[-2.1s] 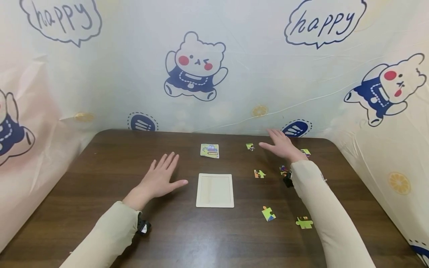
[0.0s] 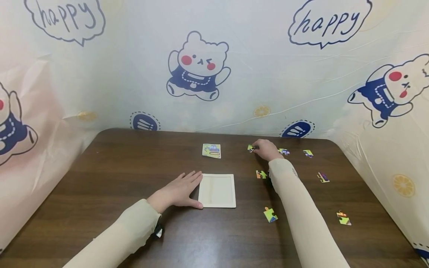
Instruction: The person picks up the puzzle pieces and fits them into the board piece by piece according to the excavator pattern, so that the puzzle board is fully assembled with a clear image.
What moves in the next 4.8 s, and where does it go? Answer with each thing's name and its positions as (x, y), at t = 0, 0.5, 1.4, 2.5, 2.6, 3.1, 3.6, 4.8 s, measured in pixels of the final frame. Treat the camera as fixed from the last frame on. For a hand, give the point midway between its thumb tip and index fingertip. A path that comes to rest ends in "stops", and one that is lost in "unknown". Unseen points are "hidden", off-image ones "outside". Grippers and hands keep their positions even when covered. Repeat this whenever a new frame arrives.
green corner puzzle piece with excavator arm: (251, 148) (247, 146) (219, 163) (208, 179) stops
right hand: (248, 149) (244, 147) (215, 164) (202, 180) (202, 180) (202, 183) (203, 183) (267, 144)

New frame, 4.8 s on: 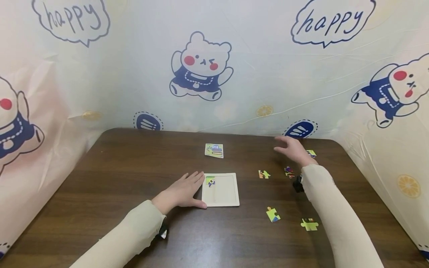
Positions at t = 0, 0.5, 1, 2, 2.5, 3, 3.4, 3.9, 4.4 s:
puzzle piece with blue cab windows: hidden (286, 151) (286, 153) (279, 150) (261, 149) (236, 160) (224, 176) (220, 179) (221, 180)
right hand: (269, 144) (283, 152) (283, 154) (277, 152) (259, 151) (234, 162) (221, 176) (216, 180) (215, 184)

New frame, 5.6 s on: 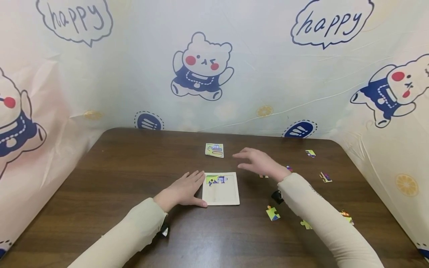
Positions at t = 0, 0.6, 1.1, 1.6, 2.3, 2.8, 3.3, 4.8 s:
green corner puzzle piece with blue edge: (310, 153) hidden hidden (310, 153) (309, 157) (309, 159) (310, 159) (262, 157)
right hand: (230, 162) (281, 138) (301, 147) (304, 157) (304, 159) (302, 161) (302, 161) (256, 157)

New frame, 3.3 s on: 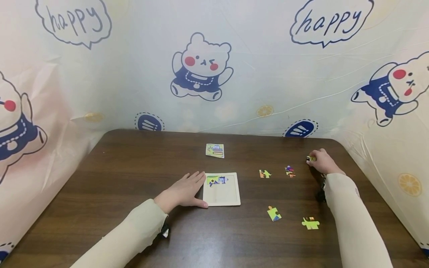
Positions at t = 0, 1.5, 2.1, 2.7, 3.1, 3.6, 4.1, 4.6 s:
green corner puzzle piece with blue edge: (311, 159) (262, 157) (232, 177) stops
right hand: (303, 160) (256, 157) (225, 176) (223, 181) (221, 182) (222, 183) (226, 176) (250, 169)

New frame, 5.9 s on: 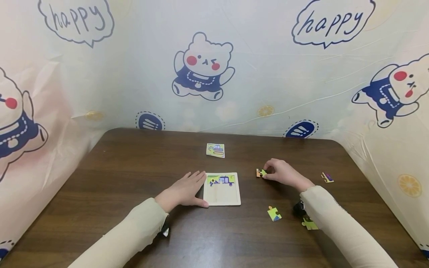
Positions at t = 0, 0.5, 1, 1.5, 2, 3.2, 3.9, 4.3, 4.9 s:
green and orange puzzle piece: (261, 173) (235, 178) (215, 188) stops
right hand: (258, 175) (232, 179) (212, 189) (209, 189) (209, 189) (206, 191) (234, 172) (264, 165) (285, 172)

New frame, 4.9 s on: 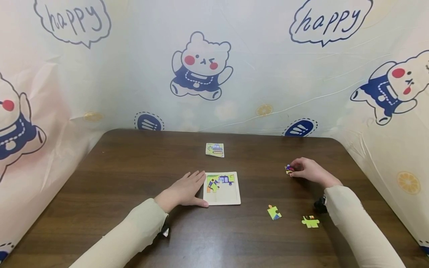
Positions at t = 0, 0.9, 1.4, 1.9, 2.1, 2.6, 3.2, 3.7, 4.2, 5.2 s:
blue and red puzzle piece: (290, 170) (290, 171) (280, 168) (256, 172) (246, 175) (225, 188) stops
right hand: (285, 171) (287, 173) (278, 170) (254, 174) (244, 178) (222, 189) (218, 188) (217, 190) (217, 189) (290, 162)

